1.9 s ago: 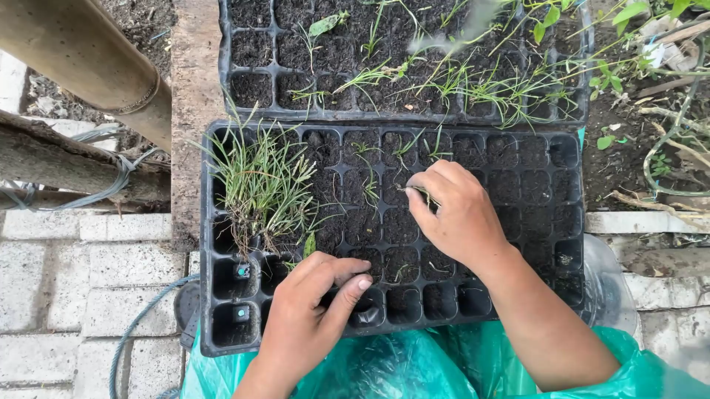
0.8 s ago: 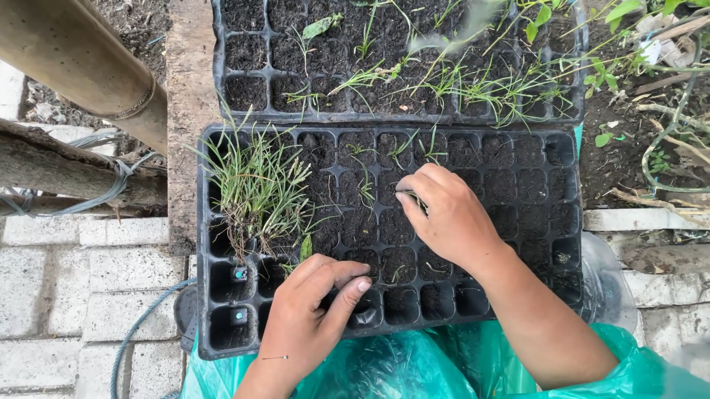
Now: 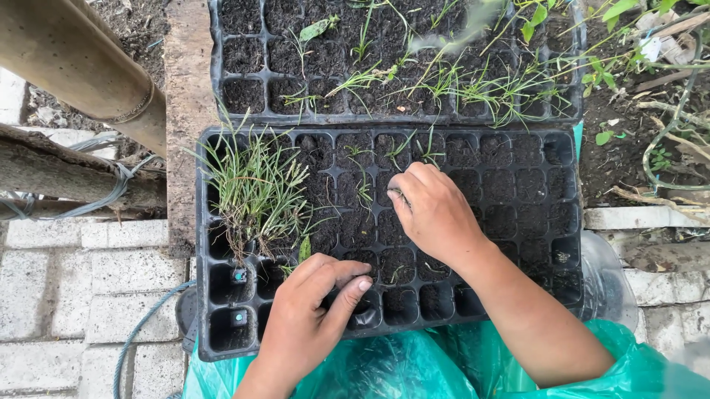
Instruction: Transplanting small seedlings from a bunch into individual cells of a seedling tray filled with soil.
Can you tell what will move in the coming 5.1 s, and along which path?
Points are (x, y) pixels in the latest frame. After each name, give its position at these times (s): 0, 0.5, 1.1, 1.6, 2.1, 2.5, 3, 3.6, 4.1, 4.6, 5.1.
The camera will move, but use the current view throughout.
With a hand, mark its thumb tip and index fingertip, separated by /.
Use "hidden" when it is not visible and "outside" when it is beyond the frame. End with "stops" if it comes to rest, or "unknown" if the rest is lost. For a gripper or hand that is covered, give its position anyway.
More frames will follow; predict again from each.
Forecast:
thin grass-like seedling: (399, 194) (409, 208) (404, 175) (424, 217) (369, 225) (371, 227) (372, 229) (375, 231) (401, 221) (441, 202) (400, 194)
left hand: (364, 286)/(365, 272) (363, 285)/(364, 273) (366, 287)/(368, 273) (375, 272)/(370, 240) (356, 269)/(355, 259) (356, 271)/(355, 259) (358, 272)/(358, 260) (361, 274)/(358, 262) (378, 259)/(374, 245) (405, 245)/(398, 222) (405, 253)/(393, 201)
right hand: (395, 194)/(394, 190) (415, 205)/(413, 191) (396, 199)/(402, 194) (407, 234)/(406, 228) (396, 219)/(391, 192) (383, 216)/(386, 192) (387, 215)/(391, 192) (383, 215)/(392, 195) (429, 207)/(435, 197) (428, 218)/(429, 202) (401, 200)/(393, 192)

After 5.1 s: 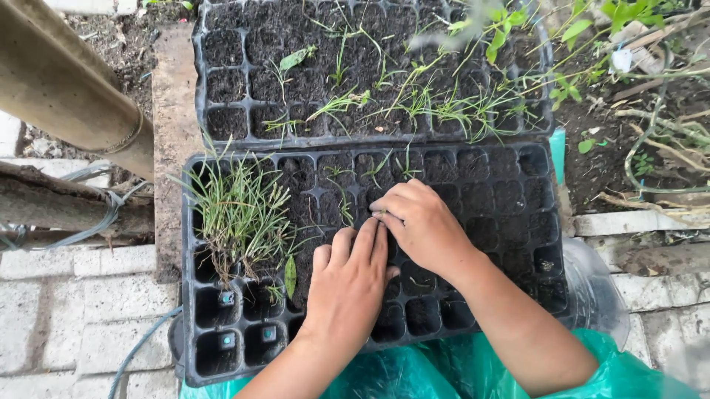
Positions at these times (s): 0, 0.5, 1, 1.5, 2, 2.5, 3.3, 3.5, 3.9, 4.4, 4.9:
thin grass-like seedling: (383, 212) (376, 210) (379, 188) (377, 189) (376, 189) (377, 181) (377, 181) (377, 181) (377, 181) (374, 188) (370, 184)
left hand: (392, 269)/(376, 219) (393, 263)/(366, 221) (387, 262)/(365, 218) (387, 256)/(365, 215) (391, 256)/(367, 213) (391, 262)/(372, 220) (400, 261)/(374, 218) (399, 257)/(372, 211) (397, 255)/(371, 212) (401, 260)/(378, 215) (393, 291)/(379, 240)
right hand: (384, 217)/(376, 210) (380, 217)/(375, 212) (402, 204)/(392, 188) (403, 222)/(383, 207) (404, 216)/(383, 207) (408, 230)/(387, 213) (407, 229)/(377, 195) (408, 230)/(379, 200) (403, 226)/(381, 210) (375, 205)/(376, 201) (392, 218)/(378, 202)

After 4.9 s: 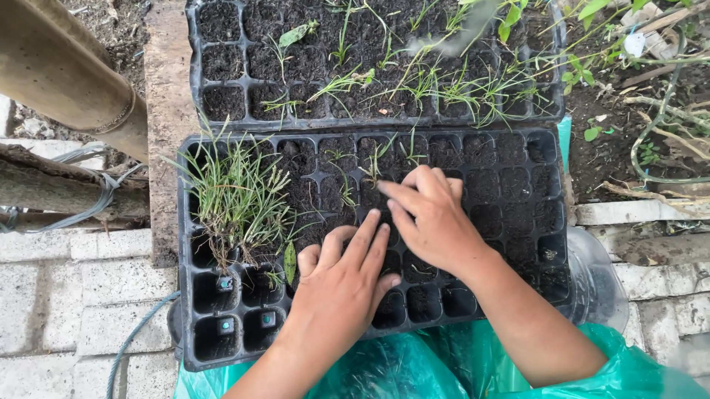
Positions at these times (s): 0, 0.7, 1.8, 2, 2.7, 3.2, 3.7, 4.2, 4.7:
small green seedling: hidden hidden hidden hidden (392, 270) (395, 276) (398, 275) (410, 231) (439, 184)
left hand: (394, 279)/(381, 227) (292, 267)/(287, 254) (259, 237)/(245, 226) (257, 248)/(247, 240) (358, 291)/(356, 277) (366, 295)/(365, 279) (371, 296)/(364, 280) (360, 286)/(352, 259) (347, 282)/(343, 268)
right hand: (395, 204)/(380, 188) (374, 190)/(375, 184) (407, 204)/(402, 184) (416, 221)/(413, 204) (373, 285)/(373, 268) (381, 291)/(379, 277) (385, 288)/(385, 279) (413, 240)/(413, 232) (437, 192)/(436, 187)

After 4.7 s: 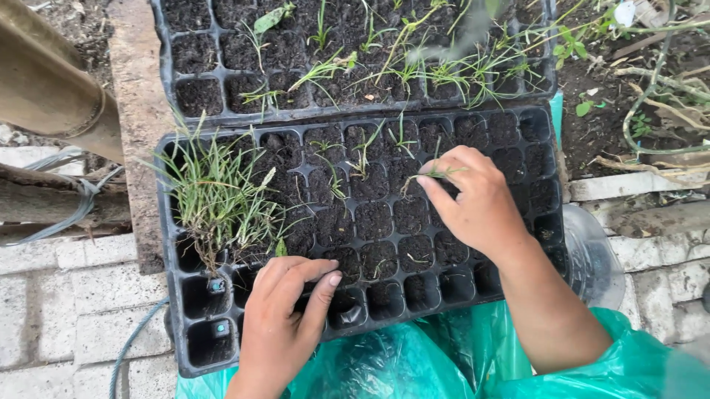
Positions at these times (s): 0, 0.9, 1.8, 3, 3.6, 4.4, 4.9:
small green seedling: (427, 175) (417, 176) stops
leafy green seedling: hidden hidden hidden (273, 214) (306, 223) (318, 225) (333, 217)
left hand: (336, 283)/(332, 268) (340, 282)/(335, 270) (348, 277)/(344, 263) (272, 243)/(262, 234) (316, 235)/(314, 231) (327, 237)/(318, 239) (325, 244)/(317, 227)
right hand: (426, 182)/(425, 177) (410, 186)/(413, 179) (407, 186)/(407, 176) (341, 257)/(337, 243) (328, 238)/(319, 240) (350, 236)/(341, 230) (357, 242)/(357, 223)

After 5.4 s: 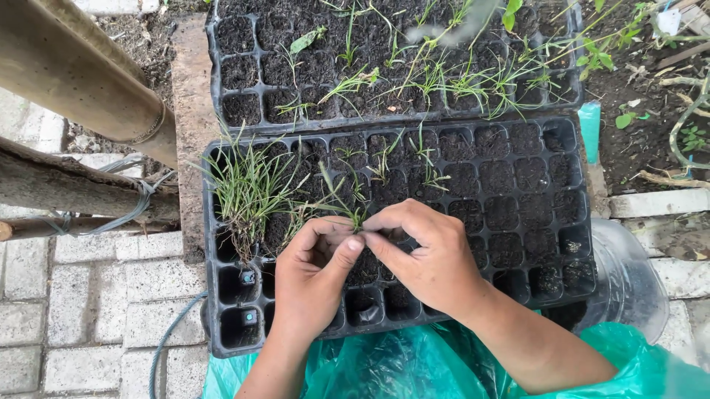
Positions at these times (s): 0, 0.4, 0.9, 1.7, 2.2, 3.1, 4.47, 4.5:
leafy green seedling: (353, 215) (353, 216) (353, 228) (370, 213) (360, 218) (406, 268) (502, 147) (499, 145)
left hand: (358, 244)/(353, 232) (355, 241)/(357, 237) (344, 250)/(320, 218) (357, 253)/(355, 234) (361, 248)/(360, 242) (376, 281)/(376, 277) (384, 279)/(377, 242) (384, 280)/(377, 245)
right hand: (369, 239)/(372, 228) (370, 240)/(371, 224) (382, 240)/(377, 235) (386, 242)/(387, 230) (377, 253)/(377, 240) (397, 283)/(391, 268) (491, 156)/(492, 145) (489, 152)/(489, 141)

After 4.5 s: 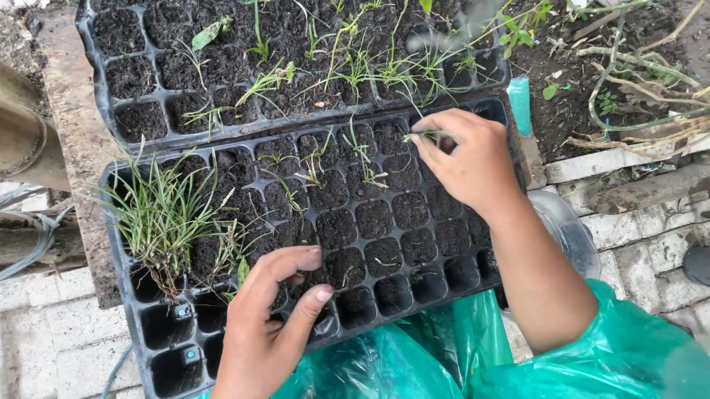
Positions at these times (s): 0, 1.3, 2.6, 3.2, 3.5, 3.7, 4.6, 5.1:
leafy green seedling: (427, 135) (405, 130) (395, 133) stops
long-bladed seedling with roots: hidden hidden hidden (139, 240) (127, 243) (120, 243) (367, 242) (381, 260)
left hand: (327, 294)/(315, 257) (323, 298)/(316, 271) (200, 269)/(185, 256) (154, 266)/(140, 256) (137, 269)/(103, 262) (128, 274)/(98, 266) (323, 284)/(323, 266) (342, 306)/(332, 312)
right hand: (421, 140)/(420, 129) (404, 144)/(402, 133) (438, 146)/(442, 114) (374, 249)/(370, 231) (344, 274)/(336, 259) (335, 282)/(327, 268) (356, 265)/(346, 250) (361, 283)/(357, 269)

